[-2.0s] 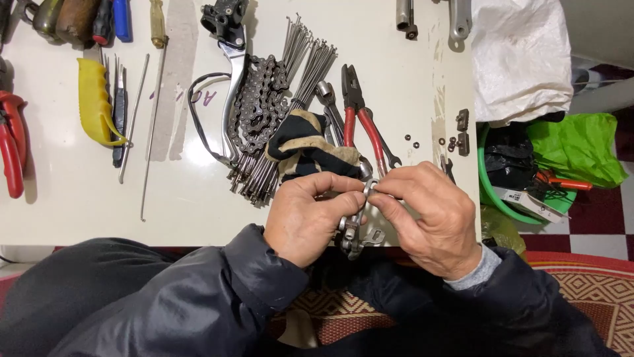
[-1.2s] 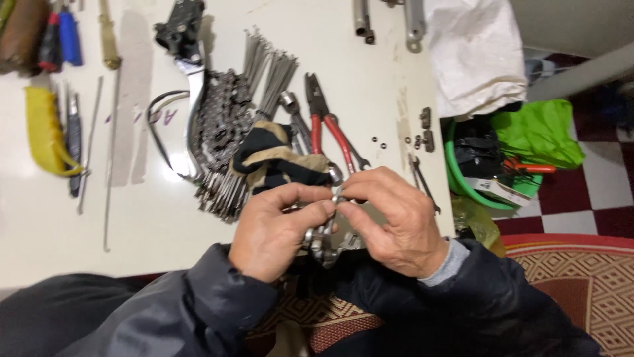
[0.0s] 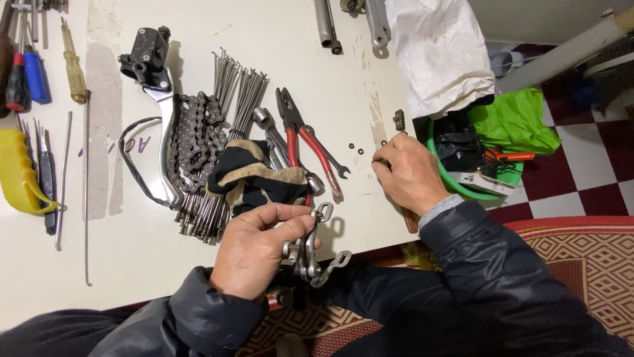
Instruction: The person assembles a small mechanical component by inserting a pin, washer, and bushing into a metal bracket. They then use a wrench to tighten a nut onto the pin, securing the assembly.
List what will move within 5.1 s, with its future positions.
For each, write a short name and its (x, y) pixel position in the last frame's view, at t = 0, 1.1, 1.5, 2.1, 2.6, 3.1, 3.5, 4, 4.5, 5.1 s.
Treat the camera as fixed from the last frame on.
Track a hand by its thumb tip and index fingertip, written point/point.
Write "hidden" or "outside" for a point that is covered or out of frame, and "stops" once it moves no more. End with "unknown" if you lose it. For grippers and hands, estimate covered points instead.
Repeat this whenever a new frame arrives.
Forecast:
small dark nut: (351, 146) (330, 184) (320, 203) (314, 209) stops
left hand: (309, 219)/(314, 214) (308, 222)/(312, 219) (306, 214)/(304, 203) stops
right hand: (376, 161)/(378, 160) (355, 146)/(356, 152) (324, 208)/(320, 200) (316, 212)/(310, 206) (312, 211)/(311, 206) (309, 212)/(315, 211) (310, 215)/(310, 208) (308, 214)/(306, 209) (305, 213)/(310, 208) (308, 218)/(307, 206)

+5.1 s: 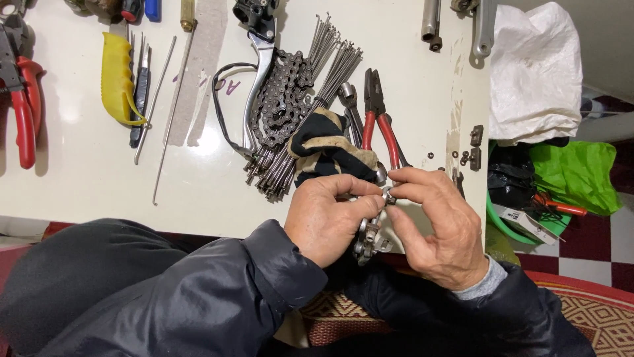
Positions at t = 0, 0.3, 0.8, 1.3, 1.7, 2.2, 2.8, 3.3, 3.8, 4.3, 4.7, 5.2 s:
silver brake caliper: (369, 229) (369, 230) (371, 230) (370, 230) (371, 230) (372, 229) (372, 229) (362, 229) (349, 215) (374, 219) (360, 211) (377, 214)
black and beige cloth: (328, 148) (328, 148) (328, 148) (328, 148) (328, 148) (328, 148) (328, 148) (328, 148) (374, 145) (357, 151) (379, 153) (382, 149)
left hand: (381, 199)/(376, 189) (381, 198)/(376, 188) (381, 200)/(376, 190) (381, 201)/(378, 193) (381, 201)/(380, 192) (382, 198)/(380, 191) (380, 200)/(378, 192) (375, 202)/(374, 194) (360, 181)/(357, 172) (362, 180)/(370, 170) (361, 182)/(363, 176) (373, 186)/(379, 173)
right hand: (388, 204)/(391, 192) (385, 206)/(393, 190) (393, 197)/(394, 200) (391, 202)/(393, 199) (391, 202)/(395, 197) (391, 201)/(391, 196) (389, 198)/(391, 196) (393, 167)/(394, 150) (403, 177)/(397, 178) (382, 175)/(378, 170) (403, 182)/(397, 162) (403, 166)/(405, 159)

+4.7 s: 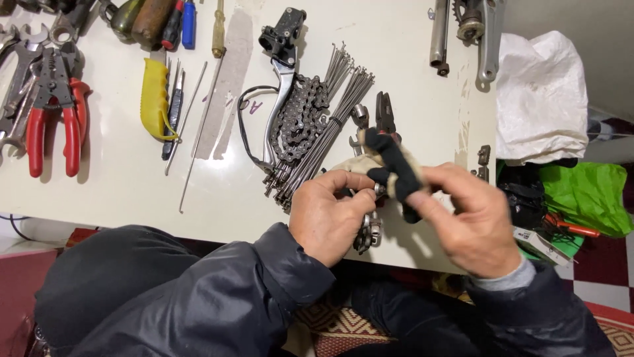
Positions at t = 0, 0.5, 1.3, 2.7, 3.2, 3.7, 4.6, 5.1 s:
silver brake caliper: (369, 223) (386, 225) (378, 222) (378, 215) (387, 227) (367, 207) (383, 243) (377, 240)
black and beige cloth: (388, 169) (391, 165) (400, 177) (410, 190) (395, 199) (406, 157) stops
left hand: (371, 195)/(373, 189) (382, 198)/(388, 187) (370, 199)/(379, 189) (372, 194)/(380, 186) (386, 193)/(393, 184) (370, 185)/(372, 164) (381, 214)/(384, 199) (381, 203)/(384, 193)
right hand: (410, 195)/(405, 177) (410, 181)/(412, 174) (418, 194)/(415, 165) (432, 188)/(437, 171) (403, 197)/(407, 179) (430, 195)/(426, 151) (399, 254)/(420, 190) (488, 190)/(497, 187)

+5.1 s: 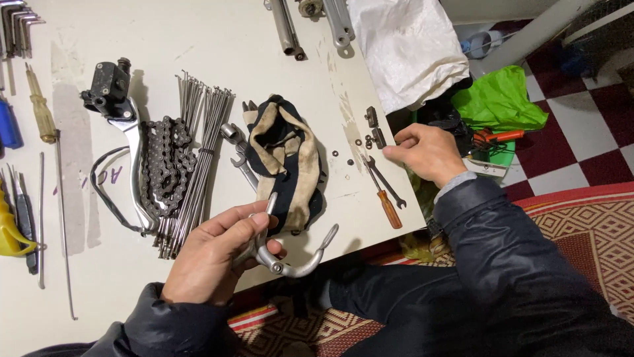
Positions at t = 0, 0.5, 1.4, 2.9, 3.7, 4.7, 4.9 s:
silver brake caliper: (277, 256) (283, 267) (282, 273) (280, 257) (283, 276) stops
dark brake pad: (378, 138) (379, 138) (382, 137) (346, 175) (321, 193) (300, 203) (297, 201)
left hand: (264, 220)/(271, 206) (275, 227)/(285, 212) (279, 234)/(290, 221) (268, 214)/(280, 206) (283, 233)/(298, 219) (286, 234)/(299, 217) (288, 234)/(301, 221)
right hand: (385, 151)/(396, 142) (380, 147)/(387, 139) (387, 138)/(391, 133) (353, 170)/(350, 162) (326, 184)/(317, 181) (318, 200)/(302, 182) (316, 199)/(304, 185)

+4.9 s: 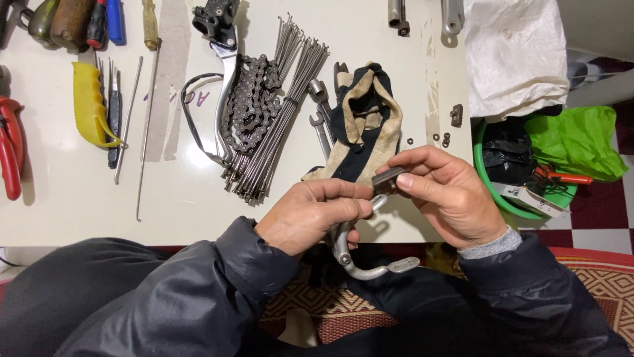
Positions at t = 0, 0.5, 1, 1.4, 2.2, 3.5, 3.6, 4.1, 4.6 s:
silver brake caliper: (345, 248) (345, 247) (344, 242) (342, 241) (353, 224) (351, 224) (353, 223) (351, 216) (353, 221)
dark brake pad: (387, 177) (384, 179) (386, 187) (384, 188) (385, 187) (396, 181) (386, 188) (379, 193) (370, 190)
left hand: (366, 207)/(375, 198) (366, 206)/(377, 197) (368, 208)/(378, 193) (367, 206)/(377, 196) (376, 224)/(372, 199) (359, 192)/(367, 183) (360, 191)/(372, 182) (353, 187)/(366, 174) (358, 197)/(357, 170)
right hand: (401, 180)/(391, 163) (402, 185)/(390, 168) (399, 195)/(392, 174) (390, 196)/(380, 178) (394, 200)/(381, 159) (408, 191)/(394, 164) (399, 197)/(386, 173) (387, 200)/(374, 166) (382, 202)/(365, 169)

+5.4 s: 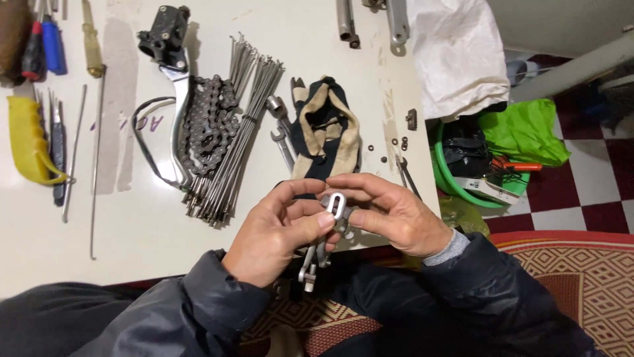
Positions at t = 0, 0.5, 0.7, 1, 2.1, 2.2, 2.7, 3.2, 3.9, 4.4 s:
small metal washer: (394, 141) (394, 141) (394, 141) (394, 141) (395, 140) (395, 141) (373, 166) (337, 208) stops
right hand: (350, 215)/(332, 181) (397, 161)/(391, 144) (416, 148)/(413, 144) (417, 139)/(414, 134) (399, 139)/(398, 137) (396, 140)/(396, 139) (395, 142)/(397, 145) (341, 207)/(337, 201) (341, 206)/(338, 190) (339, 208)/(338, 200)

